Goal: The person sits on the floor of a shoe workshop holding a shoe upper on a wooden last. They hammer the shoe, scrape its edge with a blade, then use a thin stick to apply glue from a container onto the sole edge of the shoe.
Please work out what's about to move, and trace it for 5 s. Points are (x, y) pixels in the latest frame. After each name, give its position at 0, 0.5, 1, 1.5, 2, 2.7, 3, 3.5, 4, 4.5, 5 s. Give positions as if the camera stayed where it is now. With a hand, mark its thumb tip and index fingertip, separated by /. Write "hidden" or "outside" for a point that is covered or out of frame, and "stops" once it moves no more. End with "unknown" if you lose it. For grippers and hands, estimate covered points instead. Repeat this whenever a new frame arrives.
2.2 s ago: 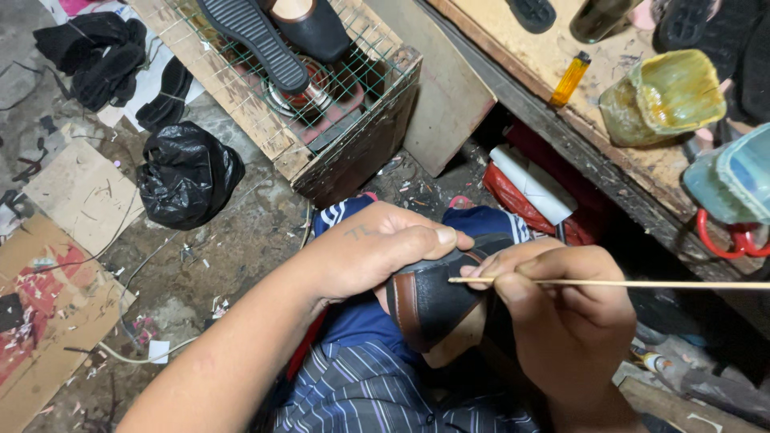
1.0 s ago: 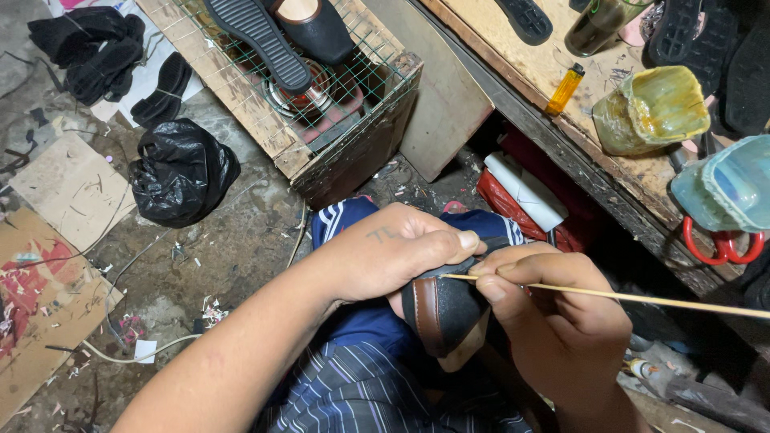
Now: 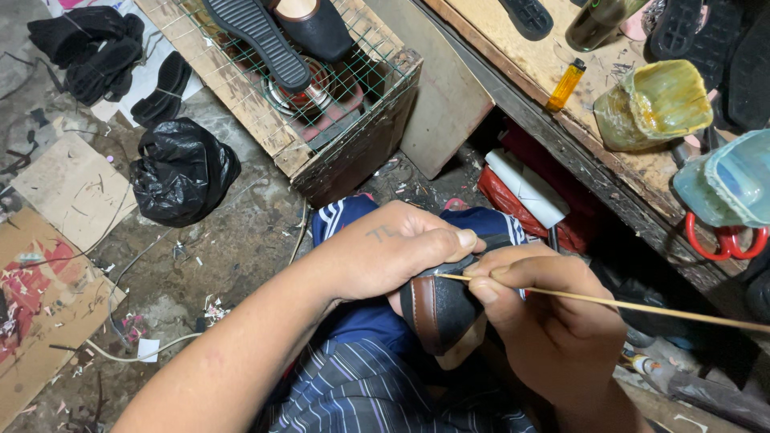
black shoe with brown trim on a wooden last: (443, 308) (441, 309) (442, 308) (443, 306) (442, 297) (441, 249) (441, 235) (444, 223) (516, 223) (571, 265) (578, 247)
thin wooden glue stick: (604, 301) (610, 297) (618, 297) (625, 293) (743, 291) (704, 164) outside outside stops
left hand: (465, 238)/(468, 275) (460, 239)/(477, 259) (454, 239)/(476, 255) (451, 241)/(472, 252) (439, 221)/(459, 245) (403, 237)/(419, 209) (402, 223)/(410, 196) (435, 228)/(425, 167) (520, 267)/(519, 167) (553, 325)/(598, 227) (562, 304)/(607, 213)
right hand: (487, 288)/(507, 277) (495, 288)/(513, 276) (499, 286)/(517, 276) (500, 281)/(517, 272) (555, 250)/(577, 247) (628, 183)/(628, 193) (745, 245)/(749, 248) outside unknown

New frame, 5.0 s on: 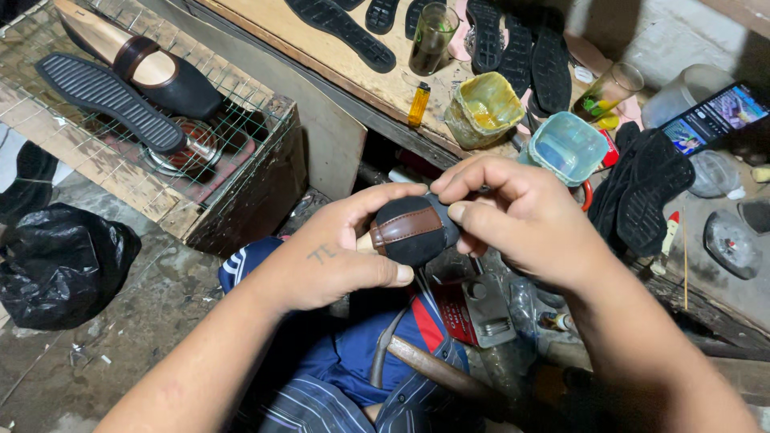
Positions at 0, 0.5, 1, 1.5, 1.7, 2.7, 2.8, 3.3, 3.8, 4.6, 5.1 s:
black shoe with brown trim on a wooden last: (411, 231) (414, 228) (414, 223) (411, 217) (410, 215) (370, 269) (368, 283) (365, 284) (362, 286) stops
left hand: (402, 280)/(427, 199) (404, 277)/(433, 199) (403, 270)/(433, 196) (402, 263)/(428, 189) (401, 260)/(427, 187) (366, 228)/(386, 178) (364, 233)/(388, 193) (370, 252)/(388, 207) (370, 256)/(386, 209) (374, 255)/(390, 217) (373, 253)/(390, 223)
right hand: (462, 211)/(447, 200) (458, 215)/(448, 201) (456, 221)/(448, 200) (458, 221)/(445, 196) (455, 221)/(443, 194) (434, 197)/(423, 184) (425, 201)/(419, 189) (420, 211)/(416, 201) (417, 221)/(412, 205) (420, 235)/(413, 209) (417, 243)/(411, 212)

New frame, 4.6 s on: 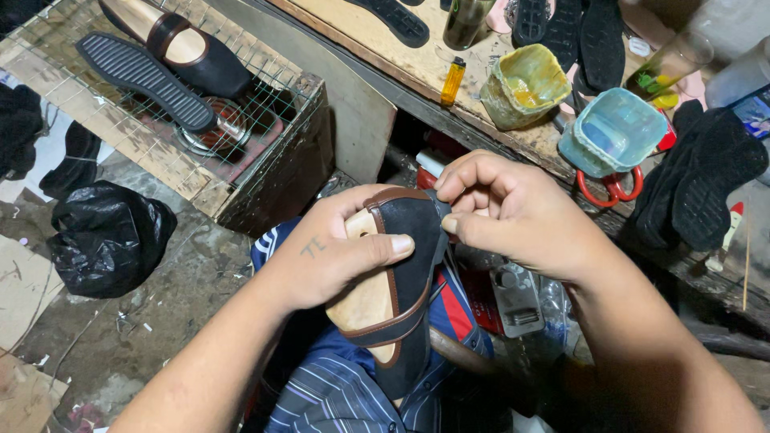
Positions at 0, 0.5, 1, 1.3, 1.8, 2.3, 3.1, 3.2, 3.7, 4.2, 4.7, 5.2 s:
black shoe with brown trim on a wooden last: (392, 280) (391, 282) (385, 289) (387, 293) (330, 284) (343, 291) (354, 297) (355, 297) (369, 293) (368, 289) (356, 288) (362, 286)
thin wooden glue stick: (747, 267) (747, 267) (747, 267) (747, 267) (747, 267) outside (753, 319) (751, 323) (678, 280) (667, 271) (654, 254) (646, 256)
left hand: (404, 248)/(422, 207) (403, 245)/(421, 214) (379, 253)/(411, 208) (365, 261)/(399, 212) (317, 267)/(346, 220) (338, 277)/(364, 231) (352, 281)/(370, 233) (353, 282)/(374, 235) (365, 284)/(387, 240) (365, 279)/(387, 238) (353, 276)/(377, 234) (359, 276)/(383, 235)
right hand: (453, 227)/(446, 199) (449, 235)/(443, 202) (476, 260)/(480, 215) (669, 266)/(676, 260) outside (737, 271)/(749, 269) (738, 295)/(737, 286) (747, 304)/(762, 288) (704, 271)/(711, 271) (664, 265)/(681, 263) (652, 248)/(667, 249) (657, 251)/(654, 251)

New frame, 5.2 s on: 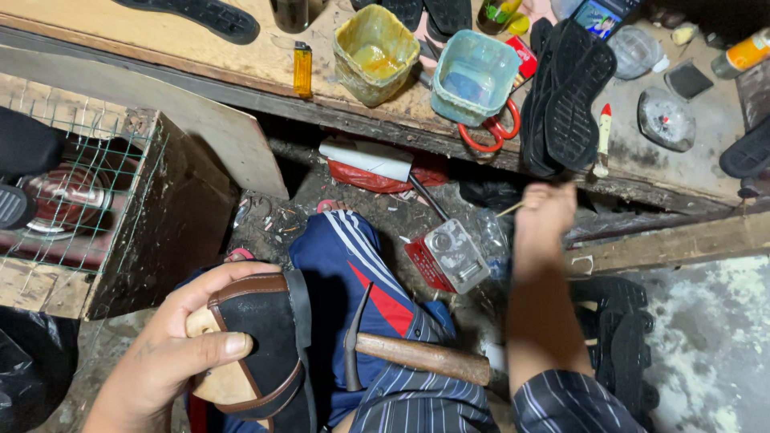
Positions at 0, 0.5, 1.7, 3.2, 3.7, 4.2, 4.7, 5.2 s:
black shoe with brown trim on a wooden last: (257, 349) (251, 368) (240, 408) (245, 392) (267, 385) (249, 392) (208, 410) (210, 422)
thin wooden glue stick: (533, 200) (440, 252) hidden (230, 272) (235, 265) (236, 260) (272, 192) (275, 312)
left hand: (243, 345)/(269, 277) (229, 367)/(263, 289) (222, 410)/(261, 302) (251, 390)/(278, 329) (271, 385)/(286, 304) (252, 386)/(274, 309) (202, 406)/(236, 322) outside/(233, 341)
right hand: (553, 175)/(550, 177) (450, 218)/(443, 207) (282, 251)/(277, 247) (276, 242)/(282, 235) (286, 252)/(280, 240) (265, 242)/(276, 244) (360, 199)/(360, 187) (346, 318)/(324, 297)

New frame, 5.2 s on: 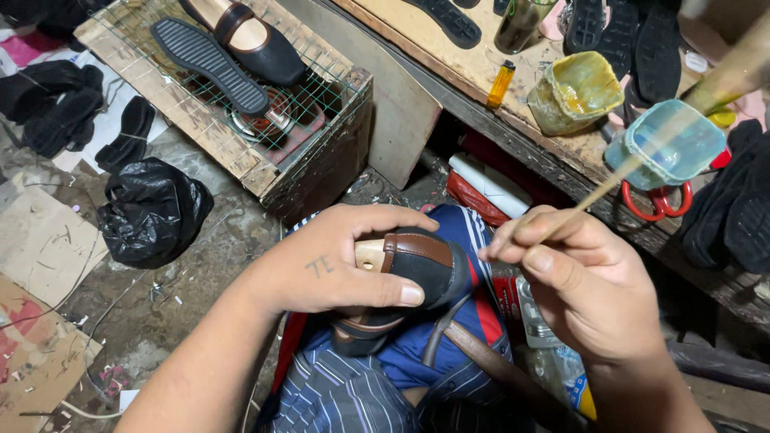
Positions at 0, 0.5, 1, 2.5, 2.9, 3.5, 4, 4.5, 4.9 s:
black shoe with brown trim on a wooden last: (402, 283) (388, 284) (383, 278) (386, 280) (387, 279) (376, 293) stops
thin wooden glue stick: (608, 183) (593, 193) (566, 167) (567, 171) (551, 186) (579, 237) (568, 282) (566, 283) (565, 264)
left hand: (409, 300)/(429, 239) (399, 297)/(422, 245) (397, 285)/(421, 239) (404, 281)/(422, 239) (409, 283)/(425, 242) (397, 235)/(413, 209) (395, 233)/(410, 211) (399, 236)/(414, 218) (400, 241)/(414, 219)
right hand: (536, 257)/(525, 234) (480, 264)/(476, 253) (467, 259)/(461, 245) (465, 255)/(459, 244) (465, 256)/(458, 247) (464, 254)/(471, 240) (458, 265)/(457, 254) (454, 264)/(452, 251) (453, 259)/(455, 247)

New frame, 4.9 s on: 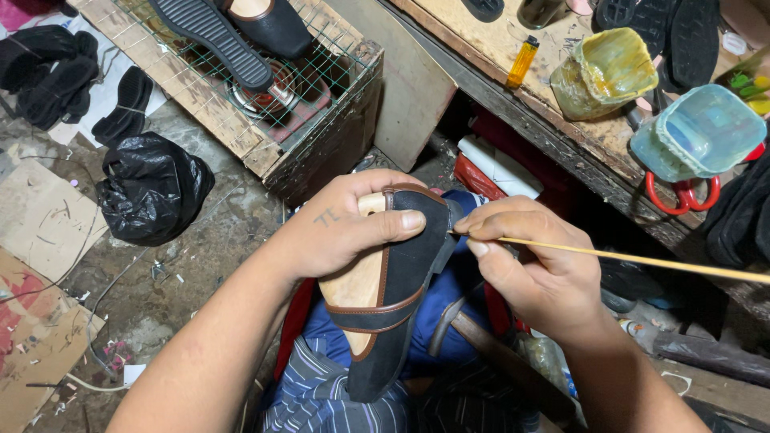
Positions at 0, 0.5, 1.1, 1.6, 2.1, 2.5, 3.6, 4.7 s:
black shoe with brown trim on a wooden last: (387, 281) (389, 287) (399, 271) (390, 273) (392, 277) (396, 273) (395, 215) (421, 199)
thin wooden glue stick: (608, 255) (610, 241) (619, 219) (605, 214) (603, 206) (607, 226) (559, 244) outside
left hand: (418, 222)/(433, 200) (421, 228)/(434, 203) (416, 269)/(437, 214) (407, 273)/(427, 219) (411, 279)/(429, 224) (407, 277)/(427, 219) (357, 233)/(345, 181) (378, 210)/(358, 152)
right hand: (476, 245)/(480, 232) (482, 245)/(484, 231) (512, 249)/(520, 238) (480, 258)/(482, 244) (475, 255)/(474, 242) (497, 245)/(503, 233) (479, 244)/(482, 230) outside

